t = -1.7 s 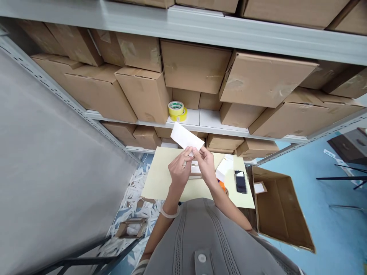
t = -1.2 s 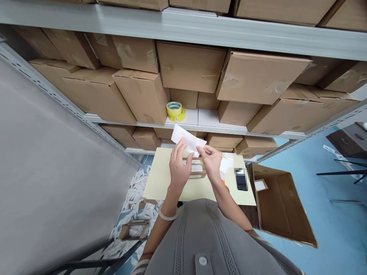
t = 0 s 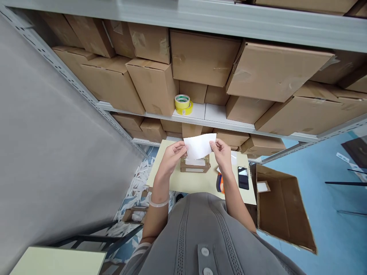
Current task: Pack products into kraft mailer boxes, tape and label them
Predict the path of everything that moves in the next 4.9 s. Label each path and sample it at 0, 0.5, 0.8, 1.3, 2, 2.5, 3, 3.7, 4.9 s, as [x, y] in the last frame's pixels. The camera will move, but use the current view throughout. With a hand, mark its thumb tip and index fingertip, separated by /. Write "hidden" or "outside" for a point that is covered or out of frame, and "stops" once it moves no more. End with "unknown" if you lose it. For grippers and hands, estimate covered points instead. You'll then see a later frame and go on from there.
white shipping label: [200, 146] [194, 132] [195, 133] [197, 136] [201, 141] [195, 143] [195, 146] [198, 132] [195, 137]
left hand: [189, 147]/[190, 146] [201, 149]/[204, 142] [203, 152]/[209, 141] [204, 150]/[206, 138] [193, 144]/[194, 134] [178, 140]/[174, 132] [185, 147]/[180, 139] [205, 151]/[202, 147] [193, 152]/[196, 150]
right hand: [210, 141]/[208, 142] [202, 145]/[199, 136] [206, 145]/[202, 138] [205, 145]/[203, 138] [204, 146]/[203, 139] [210, 143]/[212, 135] [213, 144]/[212, 147] [202, 153]/[196, 143] [202, 157]/[196, 147]

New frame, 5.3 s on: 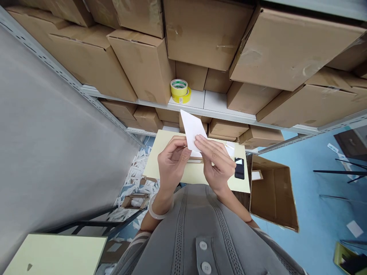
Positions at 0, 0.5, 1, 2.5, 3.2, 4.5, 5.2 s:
white shipping label: [193, 130] [192, 130] [192, 130] [193, 134] [194, 141] [199, 151] [213, 151]
left hand: [191, 149]/[193, 147] [188, 148]/[191, 148] [186, 147]/[190, 146] [191, 148]/[191, 149] [196, 149]/[194, 151] [195, 152]/[187, 154] [212, 152]/[206, 149]
right hand: [202, 153]/[194, 142] [202, 153]/[193, 143] [202, 152]/[192, 142] [204, 153]/[194, 145] [202, 151]/[198, 141] [207, 150]/[204, 146] [216, 148]/[213, 150]

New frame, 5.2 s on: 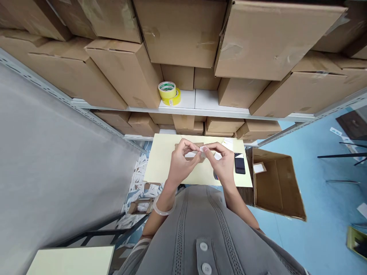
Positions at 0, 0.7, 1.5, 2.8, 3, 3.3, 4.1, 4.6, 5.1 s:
white shipping label: [202, 152] [247, 155] [285, 161] [243, 143] [216, 149] [195, 161] [188, 152] stops
label backing paper: hidden [220, 169] [225, 150] stops
left hand: [201, 153]/[195, 151] [228, 161]/[221, 157] [244, 132]/[241, 130] [220, 147]/[223, 157] [201, 142]/[209, 151] [186, 151]/[191, 156] [183, 156]/[180, 155] [182, 153]/[181, 150] [182, 153]/[177, 150]
right hand: [205, 148]/[203, 150] [266, 146]/[262, 147] [300, 164]/[296, 166] [246, 147]/[245, 147] [226, 151]/[226, 150] [204, 159]/[204, 157] [198, 153]/[195, 150] [197, 152]/[194, 148] [198, 152]/[198, 148]

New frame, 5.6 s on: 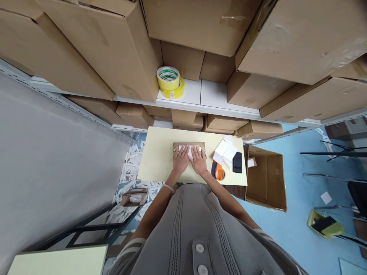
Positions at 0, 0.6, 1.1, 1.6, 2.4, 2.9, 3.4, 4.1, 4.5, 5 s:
white shipping label: [189, 151] [190, 152] [188, 152] [186, 151] [205, 154] [253, 182] [264, 166] [246, 158] stops
taped kraft mailer box: [189, 151] [189, 151] [188, 152] [186, 152] [204, 155] [254, 184] [265, 168] [248, 162] stops
left hand: [189, 157]/[191, 147] [181, 155]/[180, 146] [181, 155]/[179, 147] [172, 157]/[172, 155] [206, 157]/[203, 156] [279, 190]/[272, 190] [293, 178]/[286, 174] [265, 194]/[260, 192] [237, 202]/[227, 191] outside
right hand: [189, 157]/[190, 148] [200, 154]/[200, 145] [200, 154]/[200, 145] [205, 157]/[204, 152] [236, 172]/[236, 165] [320, 210]/[307, 203] [330, 187]/[322, 183] [278, 193]/[273, 189] [270, 184]/[265, 174] [194, 255]/[188, 227]

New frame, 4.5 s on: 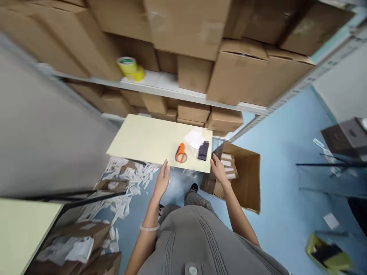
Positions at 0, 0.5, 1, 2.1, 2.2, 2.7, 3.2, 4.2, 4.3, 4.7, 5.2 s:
green and pink product box: hidden outside outside outside outside outside outside [8, 205] [39, 194] [113, 162] [148, 136]
left hand: [169, 166]/[168, 161] outside outside unknown
right hand: [211, 160]/[213, 154] [114, 203]/[123, 186] outside/[15, 236] outside outside outside outside [6, 228]/[8, 202] [38, 216]/[39, 192] [116, 180]/[121, 159] [145, 142]/[152, 131]

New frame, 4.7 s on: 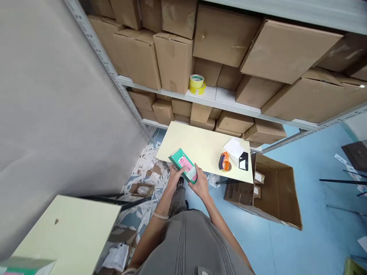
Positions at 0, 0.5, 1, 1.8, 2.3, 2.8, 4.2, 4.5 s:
green and pink product box: [184, 166] [203, 142] [204, 140] [202, 140] [204, 140] [202, 141] stops
left hand: [185, 167]/[177, 163] [203, 149]/[200, 140] [202, 143]/[204, 136] [200, 132]/[198, 131] [202, 138]/[204, 135] [198, 137]/[200, 135] [201, 146]/[200, 137] [203, 146]/[200, 137]
right hand: [191, 182]/[194, 164] [205, 149]/[210, 139] [206, 145]/[207, 135] [203, 148]/[206, 139] [205, 141]/[206, 140] [209, 142]/[207, 142] [203, 143]/[203, 137] [203, 146]/[202, 137]

